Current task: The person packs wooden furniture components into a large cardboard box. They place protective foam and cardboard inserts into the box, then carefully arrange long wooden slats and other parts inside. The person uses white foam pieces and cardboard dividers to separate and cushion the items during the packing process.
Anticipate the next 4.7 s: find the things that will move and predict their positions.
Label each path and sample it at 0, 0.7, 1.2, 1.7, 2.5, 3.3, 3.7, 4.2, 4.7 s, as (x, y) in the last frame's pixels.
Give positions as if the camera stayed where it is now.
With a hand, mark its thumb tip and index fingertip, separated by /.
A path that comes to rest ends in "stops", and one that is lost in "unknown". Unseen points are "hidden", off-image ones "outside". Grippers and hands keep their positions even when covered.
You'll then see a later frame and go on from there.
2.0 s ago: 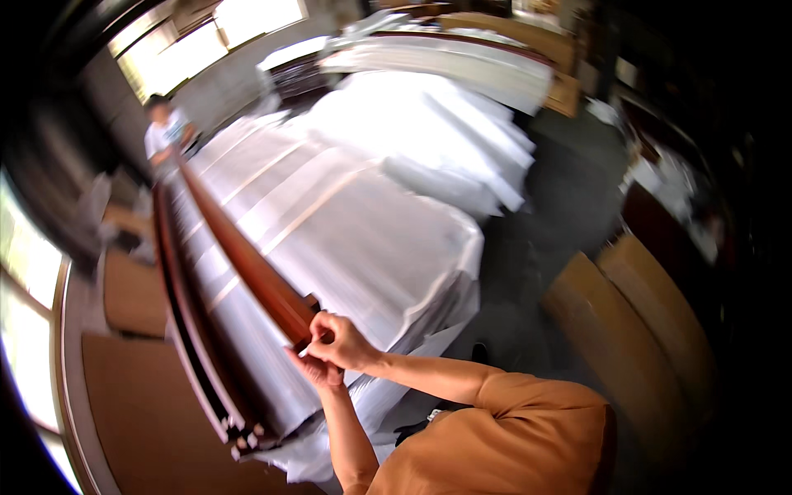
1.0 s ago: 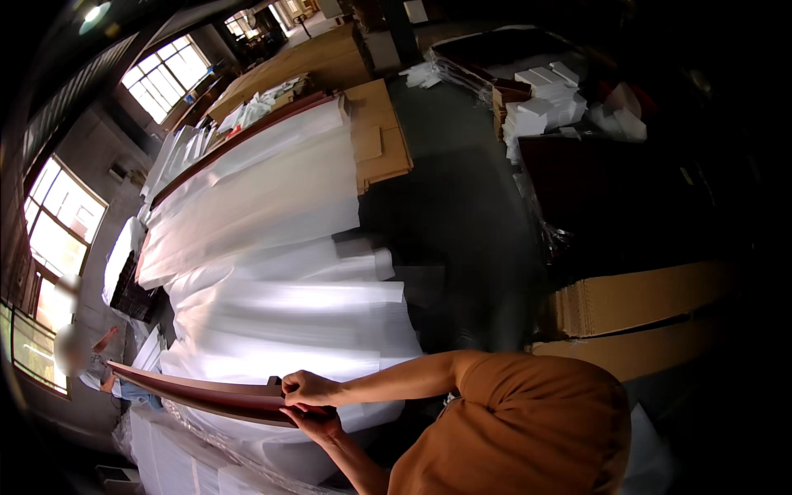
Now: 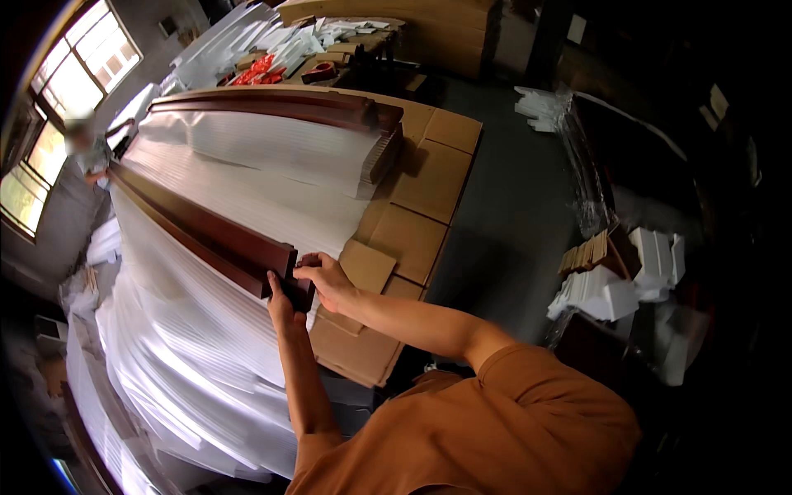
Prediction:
wide red-brown wooden rail: (210, 239) (284, 114) (302, 121) (306, 125) (292, 109) (390, 145) (390, 145) hidden hidden
thin white foam wrapping sheet: (247, 198) (247, 198) (247, 198) (247, 198) (227, 238) (312, 106) (290, 106) stops
left hand: (268, 272)/(284, 269) (328, 169)/(323, 191) (340, 167)/(330, 196) (347, 171)/(346, 193) (218, 335)/(221, 330) (412, 103)/(409, 102) (514, 325)/(509, 325) (560, 320)/(559, 319) (556, 326)/(560, 323)
right hand: (298, 270)/(303, 258) (356, 179)/(356, 181) (367, 171)/(367, 175) (373, 172)/(375, 176) (373, 161)/(376, 166) (445, 209)/(442, 214) (510, 303)/(508, 305) (546, 377)/(543, 377) (526, 348)/(522, 347)

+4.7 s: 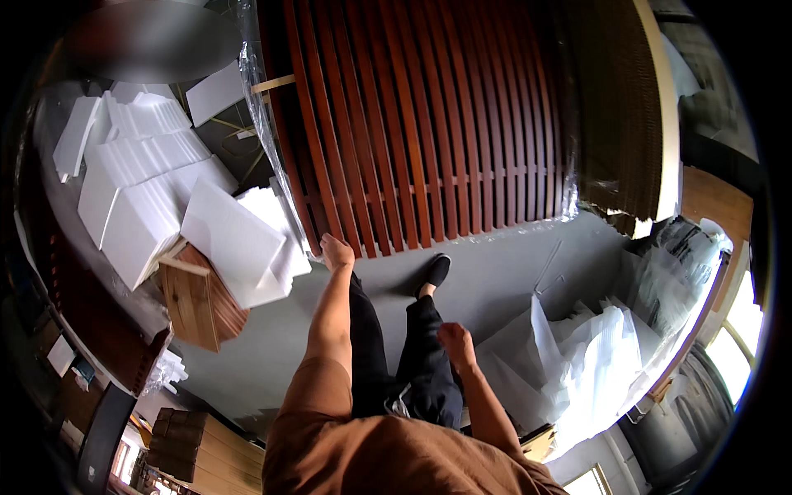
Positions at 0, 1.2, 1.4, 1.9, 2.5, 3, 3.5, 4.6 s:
long narrow wooden slat: (303, 111) (393, 317) (409, 374) (463, 476) outside outside outside outside
left hand: (341, 242)/(332, 240) (430, 333)/(418, 343) (444, 418)/(432, 421) outside outside outside outside outside/(434, 494)
right hand: (440, 331)/(438, 328) (432, 476)/(451, 475) (392, 485)/(415, 490) outside/(307, 494) outside outside outside outside

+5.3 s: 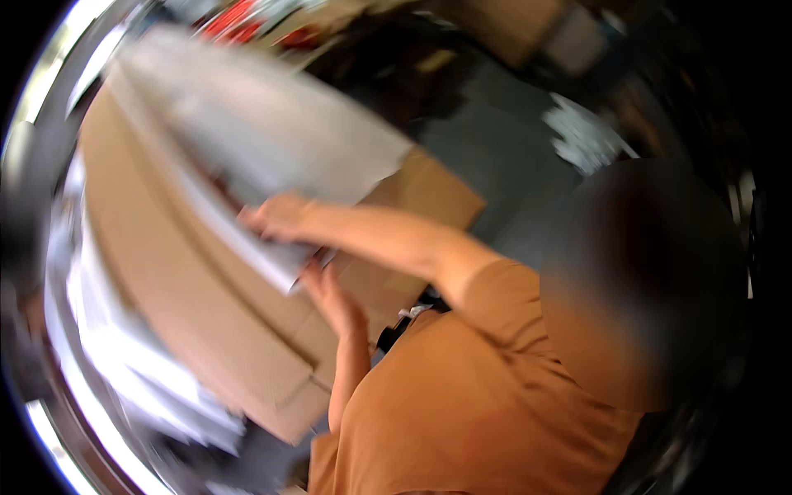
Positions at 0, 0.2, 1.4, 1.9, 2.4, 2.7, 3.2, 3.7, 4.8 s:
long white foam board: hidden hidden (578, 154) (578, 154) (584, 152) (592, 120) (513, 47) (288, 98) (160, 156)
left hand: (330, 268)/(305, 262) (396, 241)/(373, 223) (579, 118)/(575, 121) (581, 116)/(578, 122) (578, 113)/(573, 118) (561, 90)/(555, 94) (525, 71)/(512, 79) (426, 164)/(403, 179) (204, 213)/(219, 229)
right hand: (246, 217)/(268, 235) (300, 240)/(287, 230) (577, 149)/(574, 154) (585, 143)/(590, 150) (580, 148)/(588, 163) (583, 116)/(580, 122) (529, 77)/(517, 80) (451, 72)/(443, 78) (355, 8)/(354, 4)

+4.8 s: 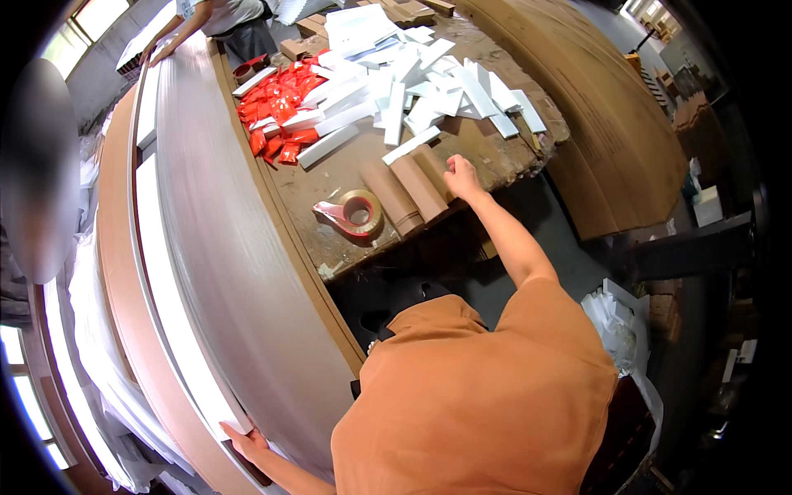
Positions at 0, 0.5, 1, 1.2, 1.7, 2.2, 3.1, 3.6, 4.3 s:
long white foam board: (171, 297) (179, 300) (163, 295) (154, 282) hidden hidden hidden hidden hidden
left hand: (217, 423)/(228, 416) (235, 438)/(246, 433) (239, 445)/(255, 446) (214, 416)/(219, 419) (317, 269)/(317, 260) (584, 274)/(586, 267) (685, 232)/(684, 229) (693, 205)/(692, 203) (681, 174)/(680, 175)
right hand: (447, 172)/(449, 161) (432, 146)/(420, 144) (453, 164)/(454, 155) (473, 202)/(478, 195) (527, 307)/(530, 302) (564, 359)/(561, 361) (649, 291)/(647, 295) (683, 200)/(681, 200) (669, 241)/(670, 241)

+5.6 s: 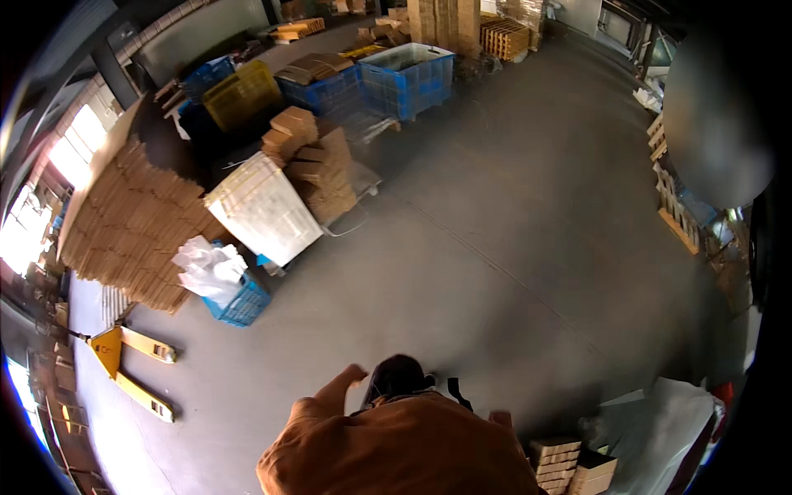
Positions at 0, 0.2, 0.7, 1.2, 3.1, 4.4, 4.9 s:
left hand: (364, 377)/(363, 376) (366, 374)/(361, 379) (484, 191)/(480, 194) (500, 194)/(500, 198) (671, 157)/(668, 161) (689, 185)/(689, 192) (691, 184)/(692, 190)
right hand: (491, 409)/(492, 414) (527, 314)/(525, 319) (560, 311)/(561, 314) (595, 228)/(593, 231) (675, 221)/(674, 223) (704, 201)/(704, 206) (701, 190)/(701, 199)

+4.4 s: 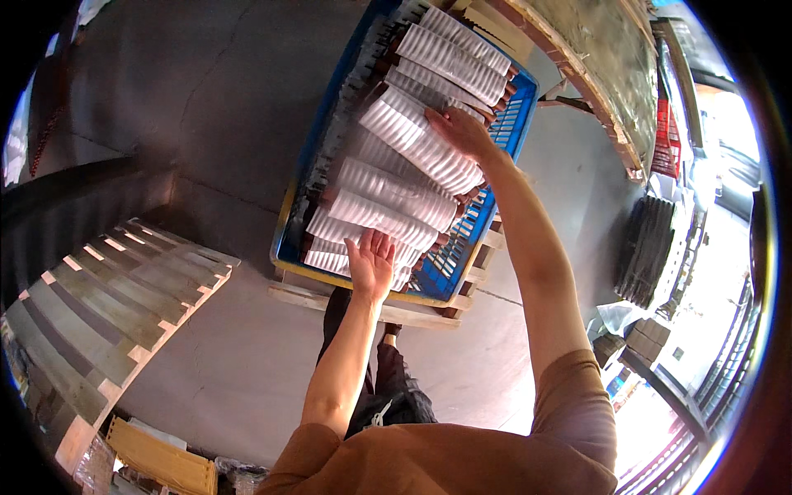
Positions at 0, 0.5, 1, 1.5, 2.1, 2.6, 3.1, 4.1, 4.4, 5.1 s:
bunch of foam-wrapped wooden legs: (390, 204) (390, 214) (372, 233) (354, 278) (346, 403) (305, 367) (308, 359) (351, 420) (345, 420) (352, 433)
foam-wrapped wooden leg pack: (452, 64) (452, 64) (452, 64) (452, 64) (452, 64) (453, 72) (445, 79) (352, 386) (344, 385) (355, 403)
foam-wrapped wooden leg pack: (433, 99) (433, 99) (433, 99) (433, 99) (433, 99) (433, 99) (433, 99) (434, 108) (436, 120) (404, 204)
left hand: (346, 238)/(373, 227) (342, 228)/(369, 215) (336, 242)/(365, 226) (324, 262)/(353, 251) (317, 347)/(355, 395) (282, 341)/(331, 368) (291, 336)/(362, 342) (298, 339)/(361, 390) (293, 342)/(355, 390) (293, 368)/(371, 304)
right hand: (427, 122)/(434, 122) (402, 183)/(417, 157) (384, 244)/(388, 188) (383, 321)/(379, 275) (438, 429)/(403, 422) (455, 84)/(466, 59) (453, 102)/(469, 70) (441, 108)/(456, 77) (444, 136)/(450, 108) (429, 228)/(440, 192)

